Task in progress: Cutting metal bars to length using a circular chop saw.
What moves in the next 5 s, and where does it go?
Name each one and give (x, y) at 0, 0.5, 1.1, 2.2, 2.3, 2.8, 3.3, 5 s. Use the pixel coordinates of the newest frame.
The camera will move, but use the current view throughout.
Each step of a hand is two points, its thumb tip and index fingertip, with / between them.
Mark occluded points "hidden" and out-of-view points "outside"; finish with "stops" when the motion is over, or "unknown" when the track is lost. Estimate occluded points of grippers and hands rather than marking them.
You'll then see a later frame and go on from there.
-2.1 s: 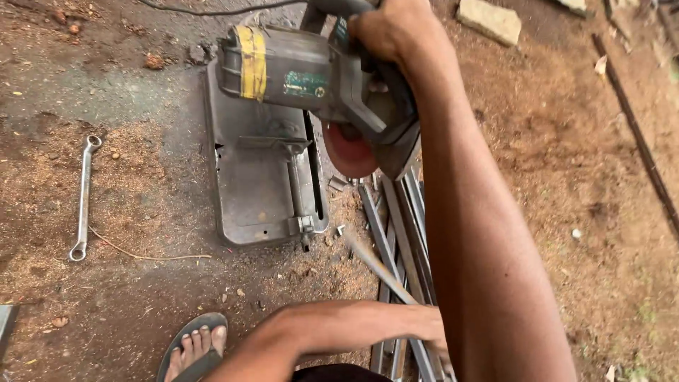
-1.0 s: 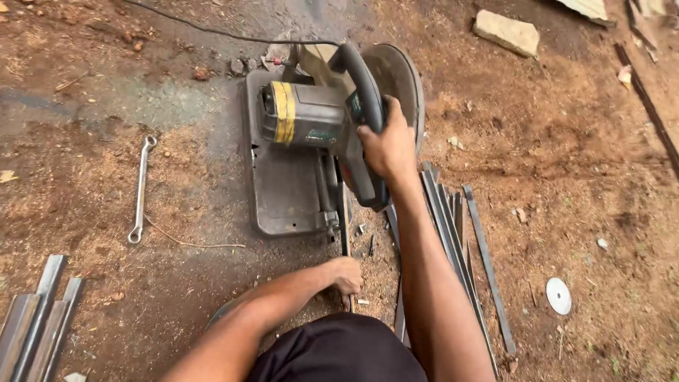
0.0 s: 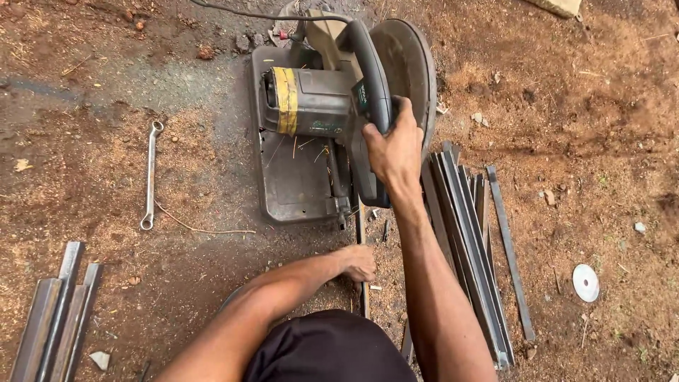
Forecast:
chop saw with yellow-taped motor: (350, 111) (346, 109) (340, 104) (335, 107) (336, 105) (336, 106) (340, 109) (331, 94)
left hand: (367, 270)/(354, 269) (365, 269)/(354, 267) (367, 269)/(357, 267) (368, 287)/(359, 269) (367, 288)/(357, 269) (370, 289)/(360, 269) (374, 283)/(363, 267) (380, 326)/(390, 310)
right hand: (370, 127)/(394, 102) (369, 130)/(390, 104) (364, 131)/(384, 105) (364, 133)/(380, 109) (365, 135)/(381, 112) (366, 135)/(382, 111) (365, 140)/(382, 115) (356, 58)/(368, 52)

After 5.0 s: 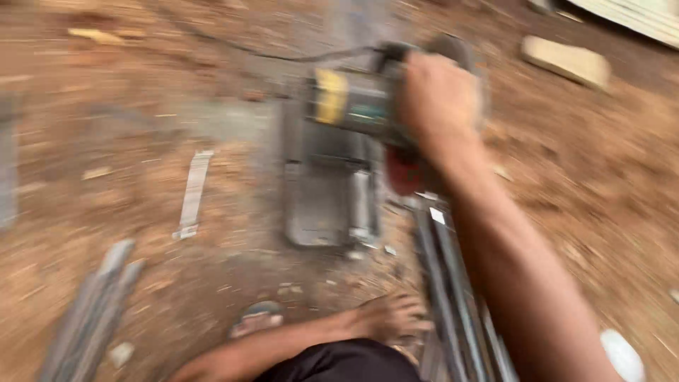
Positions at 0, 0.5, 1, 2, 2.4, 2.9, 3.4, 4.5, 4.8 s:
chop saw with yellow-taped motor: (390, 111) (404, 106) (415, 101) (402, 108) (384, 100) (378, 127) (374, 130) (373, 137) (370, 140)
rusty brown steel angle bar: (66, 334) outside outside (349, 321) (371, 298) (368, 287) (372, 291) (378, 287) (375, 286)
left hand: (410, 341)/(420, 326) outside (29, 372)/(32, 366) (363, 307)/(358, 293) (377, 289)/(373, 282) (378, 288)/(363, 266) (380, 292)/(365, 271) (382, 296)/(371, 268) (380, 302)/(373, 276)

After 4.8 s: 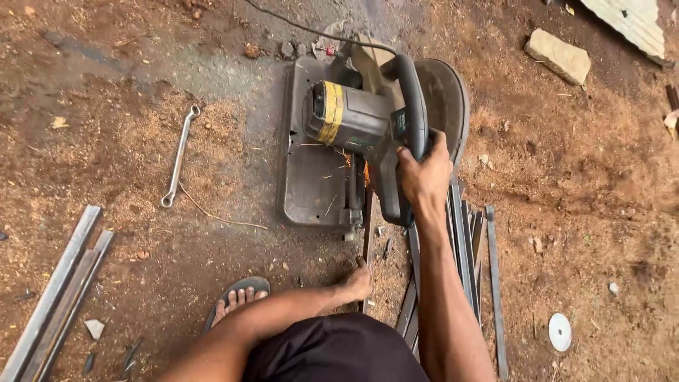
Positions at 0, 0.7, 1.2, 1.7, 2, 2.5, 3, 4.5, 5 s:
chop saw with yellow-taped motor: (386, 127) (388, 131) (390, 130) (387, 132) (390, 131) (391, 131) (388, 135) (423, 123) (421, 140)
rusty brown steel angle bar: (366, 272) (370, 278) (372, 279) (370, 280) (374, 279) (374, 278) (373, 282) (359, 288) hidden
left hand: (365, 285)/(361, 259) (369, 289)/(363, 259) (370, 287)/(365, 263) (371, 287)/(370, 269) (374, 285)/(367, 260) (375, 286)/(367, 264) (374, 289)/(364, 262) (363, 295)/(353, 283) (378, 312)/(378, 304)
right hand: (406, 150)/(426, 134) (406, 158)/(428, 141) (406, 157)/(426, 141) (406, 159)/(425, 143) (407, 161)/(427, 144) (407, 163)/(427, 145) (405, 165)/(424, 149) (462, 84)/(474, 69) (461, 69)/(460, 63)

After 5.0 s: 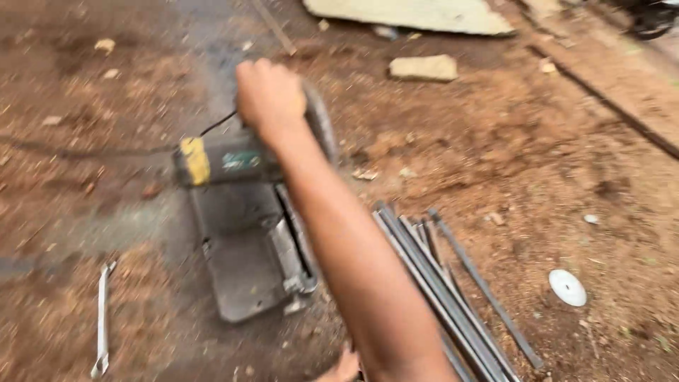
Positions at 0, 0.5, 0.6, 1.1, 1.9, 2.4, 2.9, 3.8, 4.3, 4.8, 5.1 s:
chop saw with yellow-taped motor: (265, 159) (268, 163) (267, 151) (241, 139) (233, 170) (229, 163) (235, 162) (248, 161) stops
rusty brown steel angle bar: hidden hidden hidden (326, 329) (335, 322) (333, 316) (337, 321) (343, 323) stops
right hand: (252, 89)/(252, 86) (264, 91)/(270, 87) (263, 83)/(272, 72) (242, 86)/(260, 65) (260, 170)/(275, 164) (260, 177)/(284, 163) (272, 182)/(284, 164) (278, 181)/(293, 161) (276, 182)/(292, 163) (279, 183)/(295, 166) (277, 188)/(293, 169)

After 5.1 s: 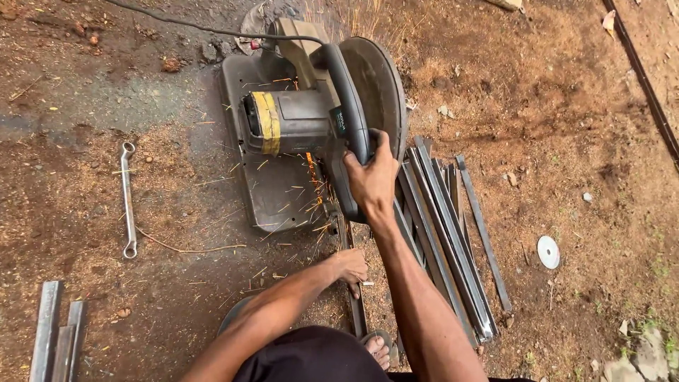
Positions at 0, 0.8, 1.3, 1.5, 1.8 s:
chop saw with yellow-taped motor: (327, 122) (333, 118) (340, 128) (367, 124) (413, 139)
rusty brown steel angle bar: (351, 270) (352, 268) (340, 265) (333, 267) hidden
left hand: (357, 292)/(346, 270) (354, 303)/(354, 277) (344, 303)/(336, 277) (340, 294)/(330, 280) (420, 281)/(416, 266)
right hand: (350, 154)/(368, 133) (348, 152)/(368, 132) (357, 126)/(386, 111) (396, 105)/(421, 63) (440, 250)/(469, 207)

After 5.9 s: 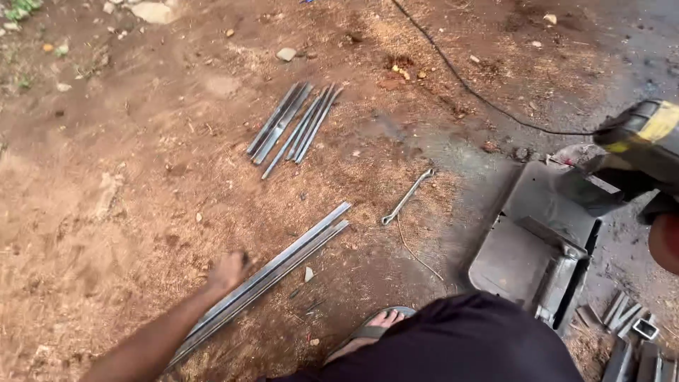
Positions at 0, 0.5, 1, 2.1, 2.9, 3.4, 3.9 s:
chop saw with yellow-taped motor: (642, 170) (642, 170) (642, 170) (642, 170) outside (628, 217) (620, 218)
silver-grey steel angle bar: (255, 279) (247, 263) (482, 204) (512, 369) (518, 360) (514, 369) (516, 366)
left hand: (257, 257)/(250, 257) (249, 255)/(247, 257) (491, 238)/(481, 236) (545, 366)/(517, 366) (534, 370)/(529, 375) (532, 364)/(526, 365) (537, 363)/(533, 365)

